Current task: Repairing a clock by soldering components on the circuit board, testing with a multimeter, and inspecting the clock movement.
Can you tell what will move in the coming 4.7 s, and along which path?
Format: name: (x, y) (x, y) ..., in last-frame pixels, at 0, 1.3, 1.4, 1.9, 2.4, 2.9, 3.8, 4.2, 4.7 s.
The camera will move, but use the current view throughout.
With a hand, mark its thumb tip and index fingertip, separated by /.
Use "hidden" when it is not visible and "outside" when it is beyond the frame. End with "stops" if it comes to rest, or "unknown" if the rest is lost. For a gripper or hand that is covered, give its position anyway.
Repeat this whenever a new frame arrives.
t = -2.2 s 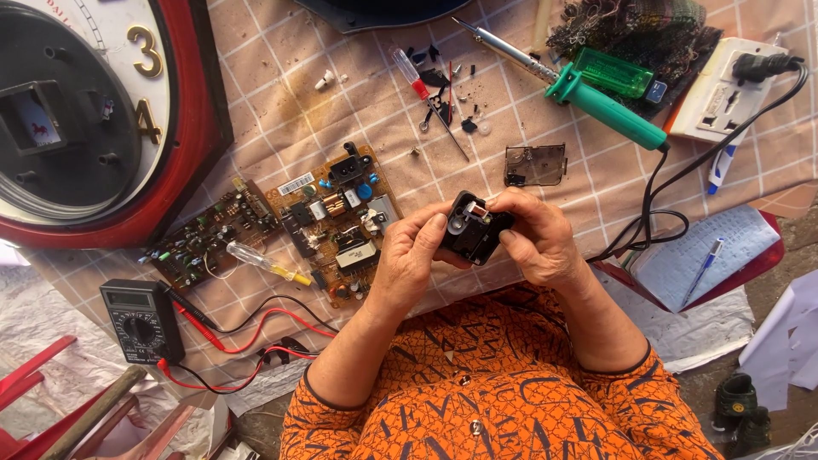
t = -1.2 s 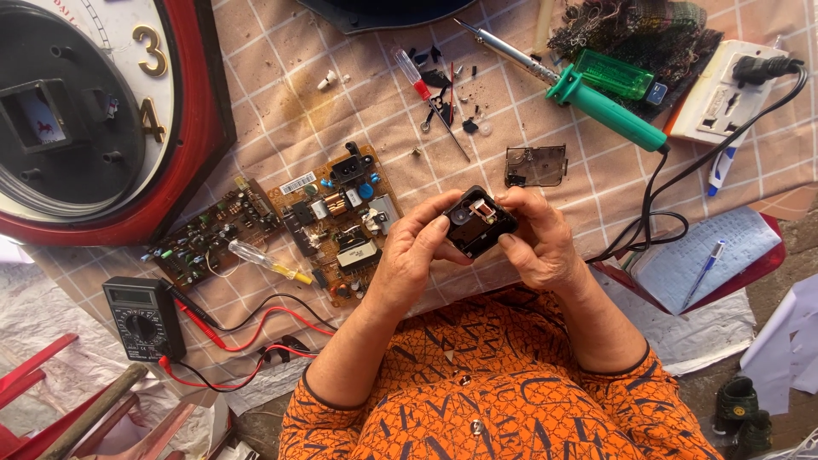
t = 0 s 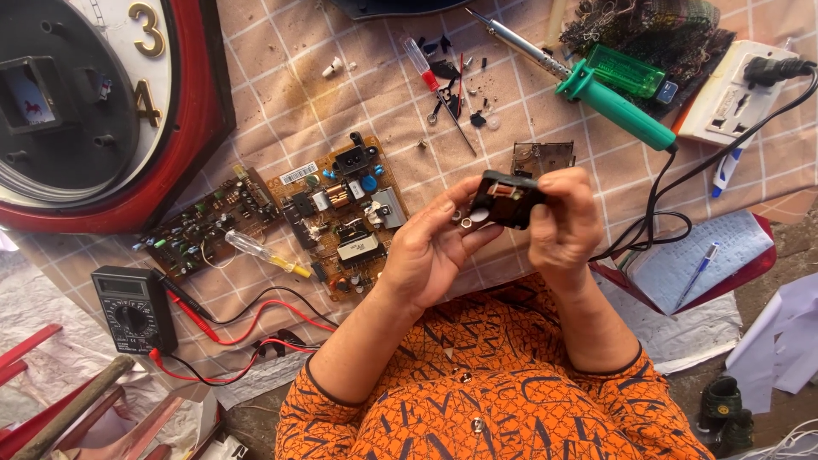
black clock movement housing with copper coil: (509, 201) (497, 196) (491, 197) (482, 203) (485, 203) (482, 229) (479, 219) (476, 215) (467, 217)
small white plastic gear: (479, 215) (468, 206) (461, 203) (473, 188) (473, 188) (491, 186) (523, 183) hidden hidden
left hand: (450, 205)/(478, 178) (476, 222)/(471, 186) (465, 217)/(465, 181) (441, 193)/(444, 154) (465, 198)/(464, 169) (469, 219)/(481, 191) (457, 214)/(457, 184) (426, 213)/(444, 173) (431, 204)/(443, 196)
right hand: (536, 199)/(537, 185) (520, 197)/(524, 180) (519, 199)/(521, 184) (535, 188)/(530, 191) (516, 190)/(509, 193) (489, 207)/(473, 199) (527, 180)/(532, 184) (470, 241)/(473, 185) (459, 237)/(458, 196)

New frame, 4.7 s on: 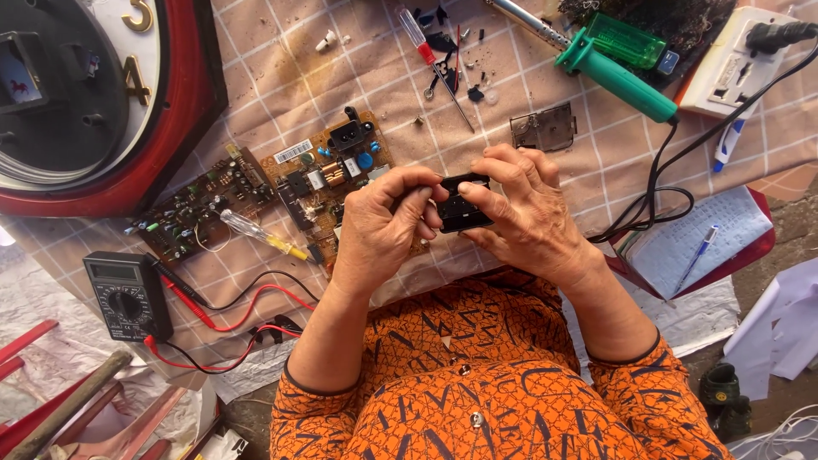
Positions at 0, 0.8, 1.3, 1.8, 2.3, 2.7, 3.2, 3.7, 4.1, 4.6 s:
black clock movement housing with copper coil: (464, 202) (467, 213) (457, 218) (457, 218) (472, 191) (473, 186) (485, 197) (478, 208) (481, 210) (475, 212)
left hand: (427, 188)/(440, 180) (416, 196)/(443, 147) (441, 200)/(455, 145) (444, 201)/(433, 153) (469, 227)/(464, 161) (478, 212)/(465, 179) (492, 234)/(442, 169) (475, 226)/(466, 194) (466, 228)/(465, 197) (459, 216)/(457, 193)
right hand: (456, 224)/(455, 180) (461, 191)/(450, 182) (443, 203)/(441, 192) (509, 190)/(510, 186) (505, 199)/(510, 199) (510, 178)/(517, 173) (501, 212)/(502, 172) (498, 221)/(497, 189) (505, 224)/(502, 192) (497, 229)/(496, 191)

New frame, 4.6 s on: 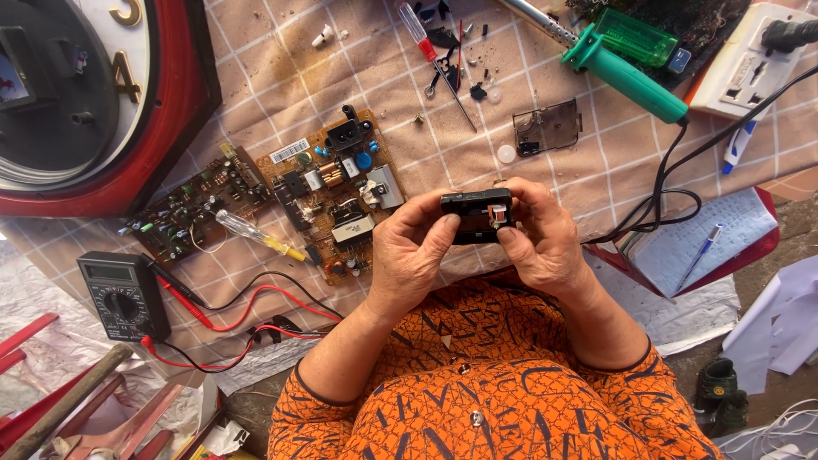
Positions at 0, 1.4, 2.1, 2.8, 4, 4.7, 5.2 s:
black clock movement housing with copper coil: (477, 216) (473, 225) (476, 220) (454, 217) (484, 231) (480, 229) (495, 216)
left hand: (460, 219)/(458, 195) (453, 228)/(462, 206) (458, 233)/(465, 208) (442, 225)/(445, 206) (471, 237)/(478, 213) (467, 237)/(472, 211) (485, 224)/(510, 205)
right hand: (499, 233)/(498, 193) (477, 257)/(482, 187) (470, 247)/(461, 209) (534, 198)/(532, 168) (484, 227)/(486, 209) (522, 209)/(519, 207) (542, 187)/(514, 173)

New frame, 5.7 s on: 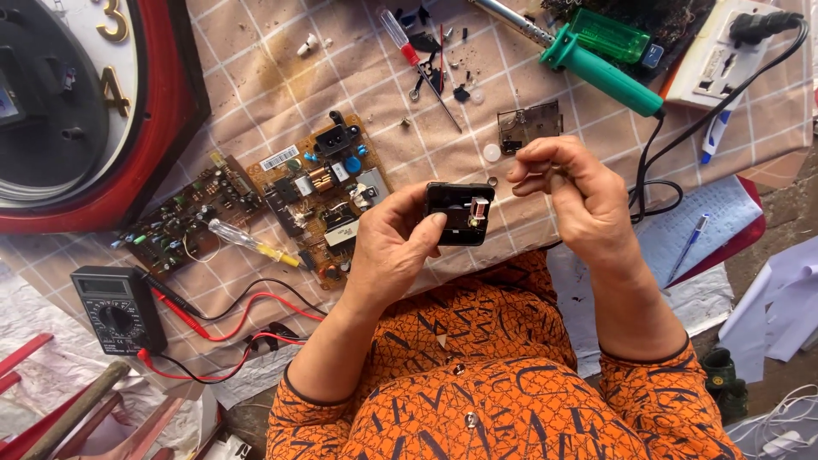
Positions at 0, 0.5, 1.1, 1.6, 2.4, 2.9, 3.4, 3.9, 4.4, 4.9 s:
black clock movement housing with copper coil: (459, 215) (463, 220) (462, 229) (457, 234) (456, 231) (452, 223) (447, 218) (439, 203) (443, 210) (442, 215)
left hand: (443, 220)/(445, 189) (448, 223)/(452, 198) (461, 228)/(469, 201) (454, 228)/(465, 198) (457, 219)/(465, 195) (451, 214)/(456, 190) (445, 209)/(447, 185) (437, 198)/(436, 170) (440, 204)/(440, 178) (442, 209)/(442, 183)
right hand: (548, 168)/(526, 154) (521, 179)/(516, 182) (476, 221)/(475, 217) (478, 225)/(479, 225) (473, 226)/(476, 222) (473, 213)/(479, 216) (497, 203)/(485, 202) (495, 176)/(492, 174) (471, 207)/(472, 202) (477, 193)/(465, 193)

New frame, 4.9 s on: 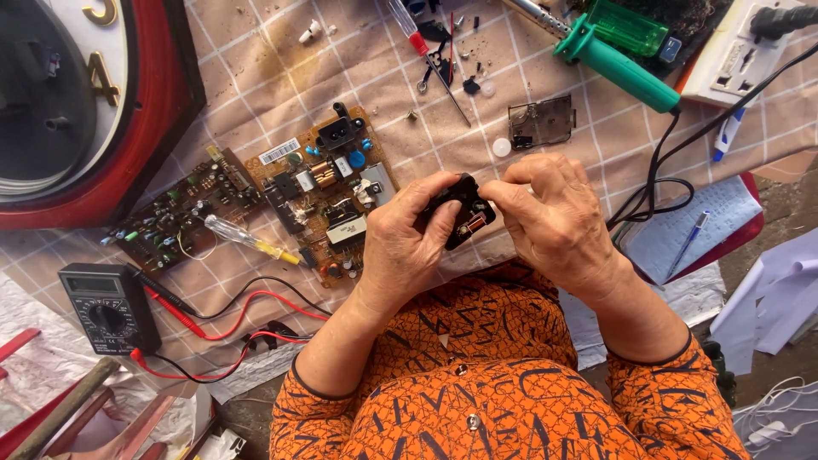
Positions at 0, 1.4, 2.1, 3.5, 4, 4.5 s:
black clock movement housing with copper coil: (459, 211) (488, 213) (403, 240) (461, 230) stops
left hand: (459, 205)/(459, 177) (489, 202)/(493, 168) (382, 229)/(371, 198) (460, 239)/(454, 194) (464, 247)/(457, 201) (463, 243)/(457, 202)
right hand: (496, 189)/(483, 189) (526, 176)/(510, 151) (518, 183)/(488, 186) (499, 218)/(478, 220) (486, 220)/(474, 222) (493, 221)/(477, 215)

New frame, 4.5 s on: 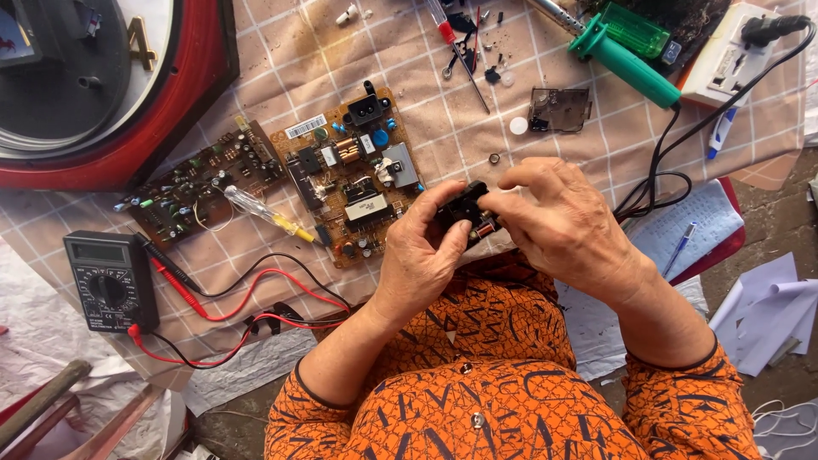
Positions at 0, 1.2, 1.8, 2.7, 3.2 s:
black clock movement housing with copper coil: (469, 215) (490, 172) (464, 174) (482, 178) (468, 180)
left hand: (468, 224)/(464, 184) (478, 194)/(492, 180) (462, 186)/(445, 147) (470, 174)/(475, 145) (448, 172)/(469, 158)
right hand: (497, 204)/(483, 198) (516, 190)/(492, 151) (541, 170)/(530, 150) (517, 178)/(510, 175) (500, 174)/(497, 168)

